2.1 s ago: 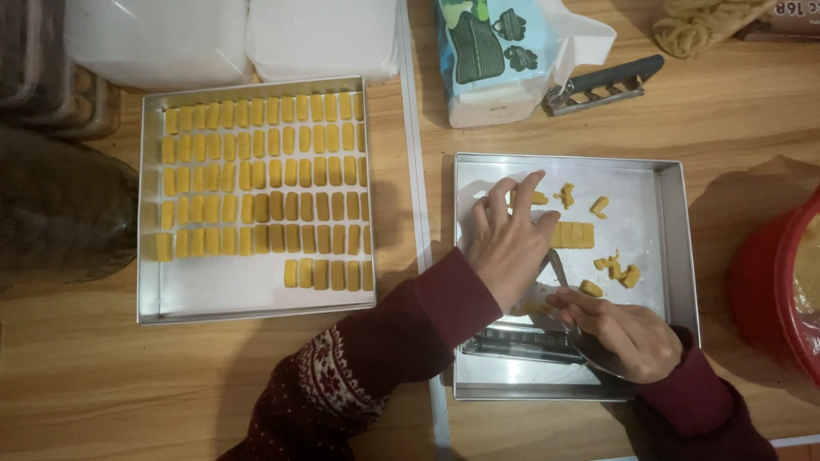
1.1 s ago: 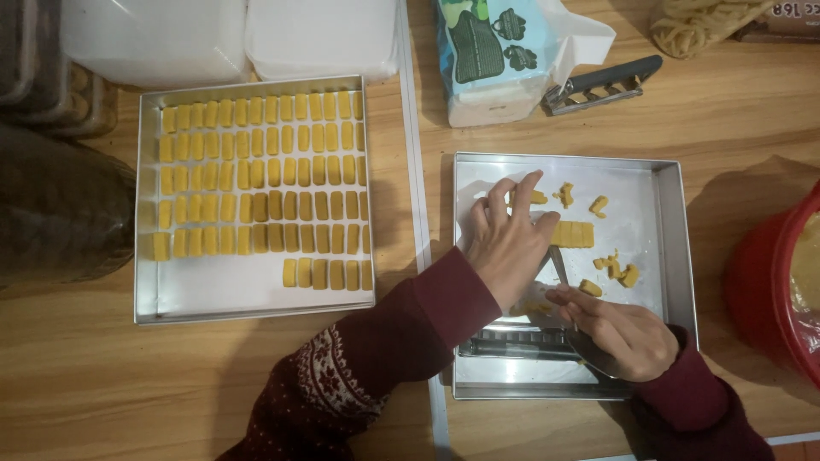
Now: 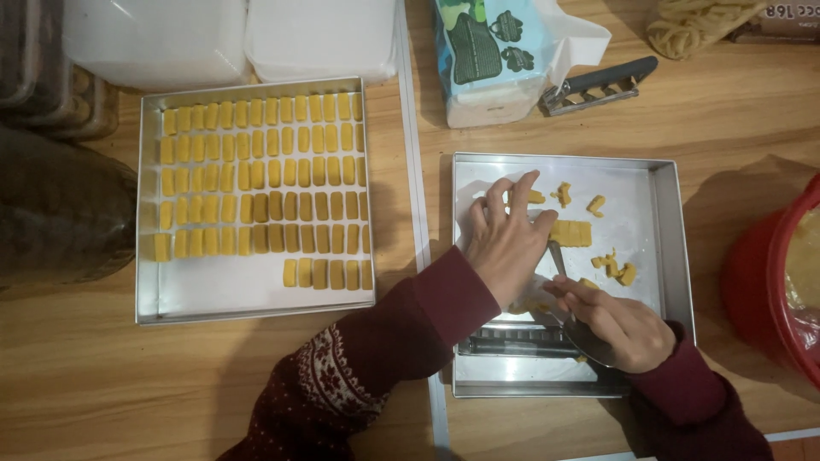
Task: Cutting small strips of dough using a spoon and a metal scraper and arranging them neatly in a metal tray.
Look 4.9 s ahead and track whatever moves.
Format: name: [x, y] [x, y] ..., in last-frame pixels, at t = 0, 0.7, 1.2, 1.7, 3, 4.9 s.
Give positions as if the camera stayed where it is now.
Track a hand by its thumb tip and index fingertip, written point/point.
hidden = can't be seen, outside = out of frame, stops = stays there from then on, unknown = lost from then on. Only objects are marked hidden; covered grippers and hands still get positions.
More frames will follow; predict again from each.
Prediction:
metal spoon: [570, 305] [567, 301] [616, 296] [684, 264] [627, 248] [583, 252]
small yellow dough strip: [555, 232] [555, 232] [571, 214] [578, 235] [538, 252] [533, 302]
left hand: [515, 245]/[542, 222] [516, 246]/[546, 220] [509, 230]/[556, 172] [600, 289]/[616, 232] [589, 271]/[591, 248] [584, 265]/[580, 269]
right hand: [571, 315]/[570, 296] [560, 304]/[556, 298] [607, 350]/[606, 310] [693, 282]/[716, 242] [660, 227]/[653, 212] outside

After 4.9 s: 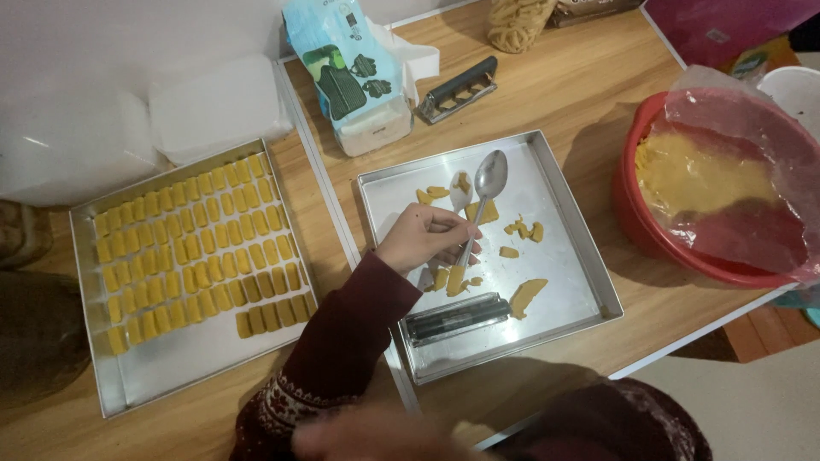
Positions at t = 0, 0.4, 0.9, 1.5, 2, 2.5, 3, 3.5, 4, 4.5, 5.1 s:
metal spoon: [475, 223] [478, 229] [503, 214] [537, 171] [538, 177] [535, 182] [533, 186] [533, 188] [549, 185] [547, 190] [520, 217]
small yellow dough strip: [456, 279] [452, 287] [465, 274] [471, 197] [470, 207] [466, 210] [465, 213] [465, 217] [491, 228] [495, 244] [502, 281]
left hand: [477, 232]/[481, 237] [477, 240]/[483, 242] [469, 222]/[481, 211] [475, 218]/[465, 190] [471, 218]/[469, 200] [477, 220]/[471, 197] [476, 220]/[474, 201] [478, 224]/[476, 201] [493, 260]/[494, 206] [497, 267]/[502, 223] [490, 306]/[519, 266]
right hand: outside/[402, 423] [539, 161]/[558, 135] [526, 177]/[517, 183] [570, 154]/[567, 143] [561, 157]/[565, 158] [555, 164]/[562, 154] [550, 167]/[559, 158] [549, 172]/[556, 161] [558, 157]/[571, 150] [553, 164]/[566, 156] [515, 191]/[507, 171]

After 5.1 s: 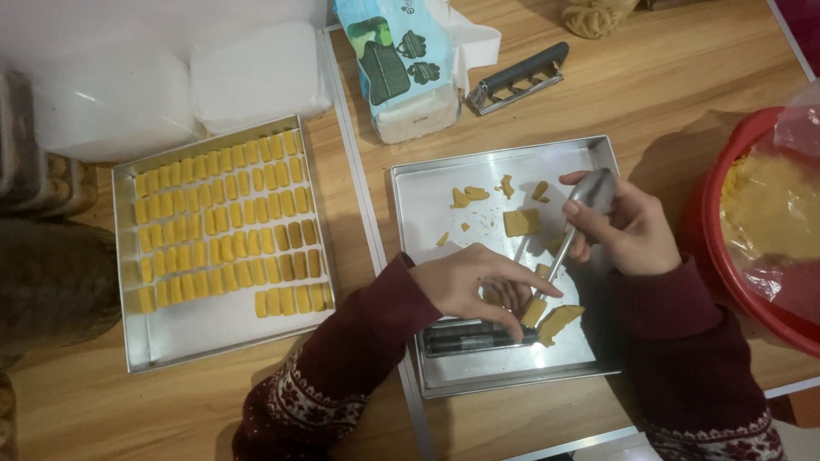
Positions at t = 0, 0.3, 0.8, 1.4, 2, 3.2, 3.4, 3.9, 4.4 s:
metal spoon: [568, 241] [564, 243] [574, 234] [596, 209] [594, 206] [587, 209] [590, 208] [603, 202] [611, 201]
small yellow dough strip: [534, 311] [529, 315] [531, 303] [523, 247] [513, 231] [502, 231] [503, 229] [514, 225] [525, 228]
left hand: [517, 339]/[557, 299] [517, 344]/[549, 310] [520, 335]/[550, 296] [529, 286]/[536, 223] [519, 246]/[524, 217] [518, 242]/[516, 222] [522, 246]/[517, 217] [521, 246]/[519, 214] [523, 256]/[526, 216]
right hand: [567, 211]/[561, 185] [560, 216]/[554, 190] [577, 201]/[576, 186] [616, 180]/[626, 177] [616, 182]/[633, 175] [615, 193]/[632, 179] [617, 190]/[634, 178] [629, 181]/[644, 171] [635, 174]/[649, 165]

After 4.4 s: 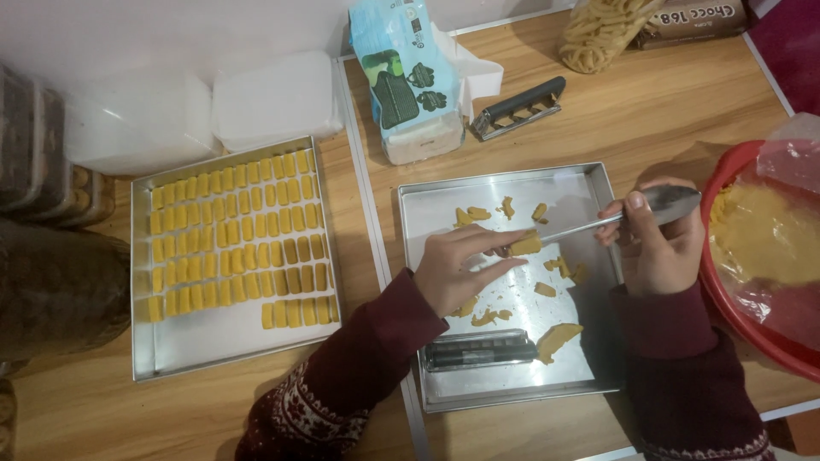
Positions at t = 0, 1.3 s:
small yellow dough strip: [525, 246] [521, 269]
left hand: [523, 271]/[526, 233] [531, 305]/[539, 251]
right hand: [628, 197]/[641, 189] [611, 205]/[608, 202]

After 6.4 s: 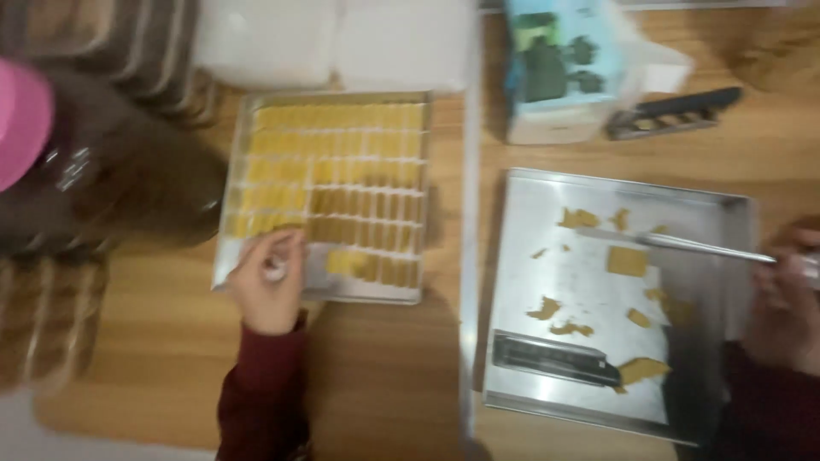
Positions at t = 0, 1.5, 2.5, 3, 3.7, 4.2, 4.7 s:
metal spoon: [741, 254] [722, 284] [652, 346] [641, 334] stops
left hand: [300, 242]/[296, 235] [622, 238]/[639, 207] [596, 241]/[625, 235] [550, 261]/[621, 233] [542, 276]/[618, 239] stops
right hand: [794, 267]/outside [733, 299]/[736, 299] [642, 372]/[636, 357] [627, 351]/[629, 344] [626, 352]/[628, 338] [637, 353]/[634, 334] [642, 354]/[634, 335]

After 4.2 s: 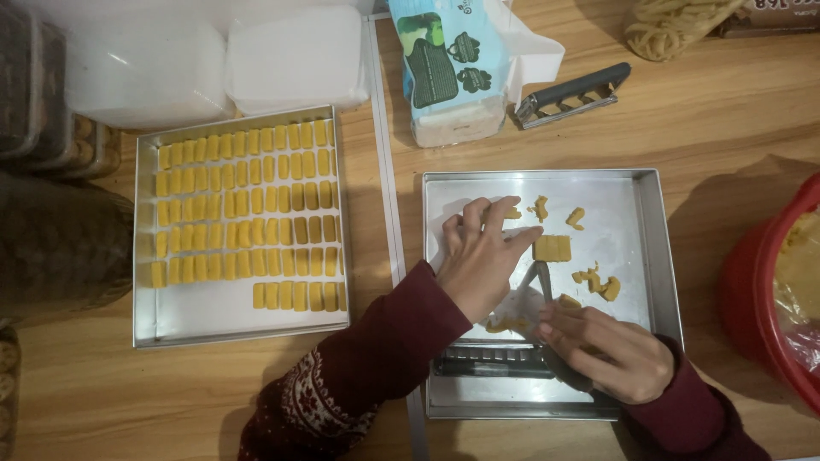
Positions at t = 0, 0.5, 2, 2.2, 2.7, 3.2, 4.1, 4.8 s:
metal spoon: [552, 324] [553, 325] [557, 324] [555, 324] [557, 315] [554, 310] [620, 304] [636, 264]
left hand: [473, 276]/[537, 231] [473, 274]/[536, 232] [478, 274]/[537, 233] [475, 274]/[538, 233] [475, 268]/[537, 236] [472, 266]/[533, 235] [532, 271]/[548, 220] [550, 283]/[561, 244]
right hand: [554, 347]/[548, 329] [558, 348]/[548, 330] [555, 347]/[554, 334] [555, 351]/[547, 333] [546, 339]/[548, 323] [552, 333]/[549, 322] [659, 329]/[643, 327] [661, 270]/[676, 253]

